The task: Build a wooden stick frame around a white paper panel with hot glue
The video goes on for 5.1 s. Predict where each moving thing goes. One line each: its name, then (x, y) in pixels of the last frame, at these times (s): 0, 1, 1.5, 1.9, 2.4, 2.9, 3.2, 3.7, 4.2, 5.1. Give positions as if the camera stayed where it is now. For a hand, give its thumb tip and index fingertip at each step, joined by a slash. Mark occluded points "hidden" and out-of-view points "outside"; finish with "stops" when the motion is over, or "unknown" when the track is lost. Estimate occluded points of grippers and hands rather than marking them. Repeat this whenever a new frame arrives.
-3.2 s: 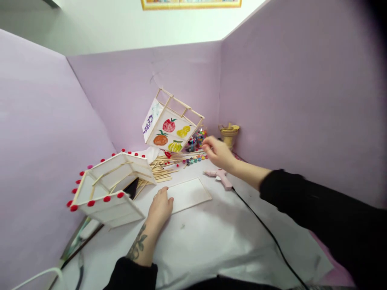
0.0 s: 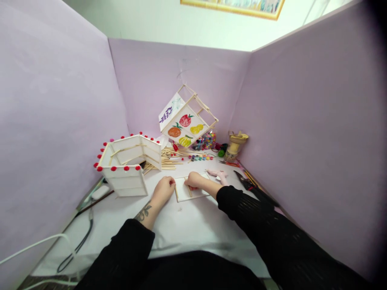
white hexagonal lantern frame with red pom-poms: (128, 164) (128, 164) (128, 164) (128, 164) (128, 164) (128, 164) (132, 166) (149, 160) stops
short wooden stick: (189, 188) hidden hidden hidden (187, 169) stops
long wooden stick: hidden hidden hidden hidden (182, 156) (170, 167) (170, 171) (178, 165) (171, 161) (170, 157)
left hand: (173, 184)/(175, 185) (175, 188)/(177, 186) (175, 187)/(178, 186) (174, 187)/(177, 185) (177, 177)/(179, 177) (174, 172)/(177, 177) (167, 179)/(171, 178) (171, 176)/(175, 177) (165, 173)/(168, 174) (162, 171)/(165, 172)
right hand: (187, 186)/(189, 189) (184, 161)/(181, 161) unknown

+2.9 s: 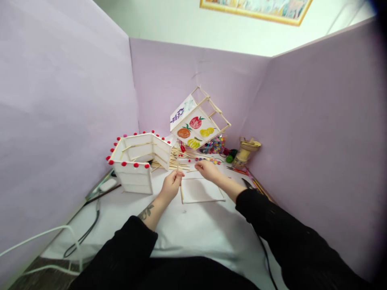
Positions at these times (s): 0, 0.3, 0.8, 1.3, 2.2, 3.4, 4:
white hexagonal lantern frame with red pom-poms: (138, 161) (142, 162) (159, 157) (158, 157) (155, 157) (139, 153) (140, 154)
short wooden stick: (192, 172) (192, 172) (192, 172) (192, 172) (192, 172) (192, 172) (194, 163)
long wooden stick: (178, 168) (178, 171) (187, 166) (179, 161) (179, 157) (156, 152) (178, 174)
left hand: (182, 173)/(184, 177) (175, 179)/(178, 178) (178, 177)/(182, 178) (172, 172)/(175, 174) (170, 171)/(172, 172) (153, 163)/(156, 165) (180, 170)/(181, 171)
right hand: (197, 168)/(195, 171) (166, 153)/(171, 142) (181, 143)/(180, 143) (183, 142)/(182, 142) (178, 144)/(177, 143) (199, 169)/(196, 169) (193, 167)/(191, 167)

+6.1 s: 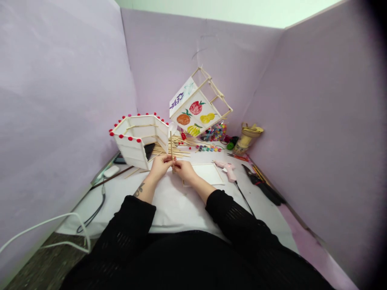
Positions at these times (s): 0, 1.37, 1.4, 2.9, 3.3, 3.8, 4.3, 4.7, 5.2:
black pruning shears: (261, 184) (261, 184) (261, 184) (261, 184) (257, 180) (258, 181) (277, 165) (238, 164) (226, 179)
short wooden stick: (173, 163) (175, 162) (175, 162) (175, 162) (174, 163) (174, 163) (181, 167) (195, 191) (193, 198)
long wooden stick: (172, 152) (175, 153) (176, 154) (174, 152) (173, 151) (173, 151) (177, 152) (195, 173) (195, 179)
left hand: (177, 162)/(176, 157) (176, 162)/(178, 159) (176, 163)/(179, 160) (178, 162)/(178, 161) (179, 161)/(178, 162) (179, 162)/(178, 161) (185, 161)/(183, 161) (202, 181)/(199, 181) (203, 186)/(199, 187)
right hand: (173, 166)/(173, 169) (173, 166)/(172, 163) (173, 166)/(172, 164) (200, 162)/(200, 161) (258, 188)/(263, 185) (261, 188)/(269, 188) (271, 173)/(267, 177) (234, 176)/(235, 177) (233, 195)/(231, 192)

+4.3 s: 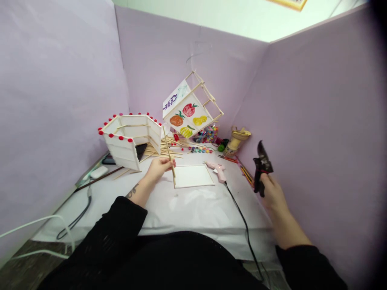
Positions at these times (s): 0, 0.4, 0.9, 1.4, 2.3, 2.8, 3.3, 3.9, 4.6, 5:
black pruning shears: (262, 167) (227, 165) (216, 181) (211, 183) (211, 184) (211, 185) (209, 185) (189, 160) (241, 170) (237, 176)
short wooden stick: (173, 168) (186, 192) (184, 199) (184, 201) (183, 203) (183, 204) (181, 202) (163, 178) (165, 175) (166, 178)
long wooden stick: (169, 153) (187, 175) (187, 180) (187, 186) (187, 187) (187, 187) (185, 183) (164, 176) (166, 173) (167, 177)
left hand: (177, 163)/(175, 162) (193, 182)/(190, 182) (194, 187)/(191, 188) (194, 190)/(191, 191) (194, 192)/(190, 193) (193, 193)/(190, 194) (191, 190)/(188, 191) (173, 172)/(170, 171) (166, 172)/(167, 175) (167, 178)/(167, 180)
right hand: (257, 174)/(254, 178) (223, 177)/(225, 178) (223, 195)/(221, 193) (218, 197)/(218, 195) (218, 199)/(219, 197) (218, 199)/(221, 197) (215, 197)/(215, 193) (191, 170)/(196, 171) (238, 177)/(240, 173) (233, 180)/(242, 176)

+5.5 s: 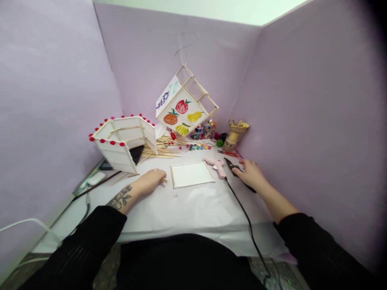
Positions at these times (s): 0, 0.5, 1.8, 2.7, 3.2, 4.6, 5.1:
short wooden stick: (164, 173) (164, 167) (166, 171) (167, 173) (167, 171) (162, 166) (163, 165)
left hand: (165, 179)/(164, 181) (167, 167)/(168, 167) (171, 172)/(171, 173) (172, 172)/(173, 173) (171, 172)/(173, 174) (166, 165)/(168, 168) (166, 170)/(167, 172)
right hand: (233, 168)/(238, 163) (169, 165)/(168, 159) (163, 165)/(166, 166) (167, 165)/(170, 165) (167, 167)/(171, 167) (161, 162)/(164, 162) (161, 165)/(162, 164)

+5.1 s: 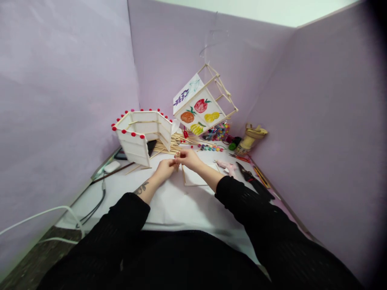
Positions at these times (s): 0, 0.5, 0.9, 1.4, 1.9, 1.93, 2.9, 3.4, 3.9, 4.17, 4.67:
short wooden stick: (177, 160) (176, 161) (178, 161) (178, 162) (178, 161) (178, 161) (204, 187) (201, 171) (185, 156) (180, 154) (176, 153)
long wooden stick: (178, 160) (178, 160) (180, 160) (179, 161) (180, 161) (180, 161) (206, 187) (203, 171) (187, 156) (182, 152) (178, 151)
left hand: (179, 165)/(179, 168) (180, 167)/(180, 167) (180, 167)/(181, 169) (181, 166)/(182, 167) (181, 167)/(182, 169) (181, 167)/(181, 169) (212, 189)/(209, 189) (209, 172)/(205, 171) (193, 159)/(191, 159) (186, 155)/(184, 155) (186, 155)/(181, 155)
right hand: (174, 160)/(175, 159) (175, 161)/(175, 160) (177, 161)/(177, 161) (177, 160)/(177, 161) (178, 161)/(177, 161) (178, 161)/(177, 161) (218, 172)/(215, 170) (244, 186)/(240, 187) (189, 166)/(190, 160) (185, 161)/(186, 155) (183, 159)/(182, 156)

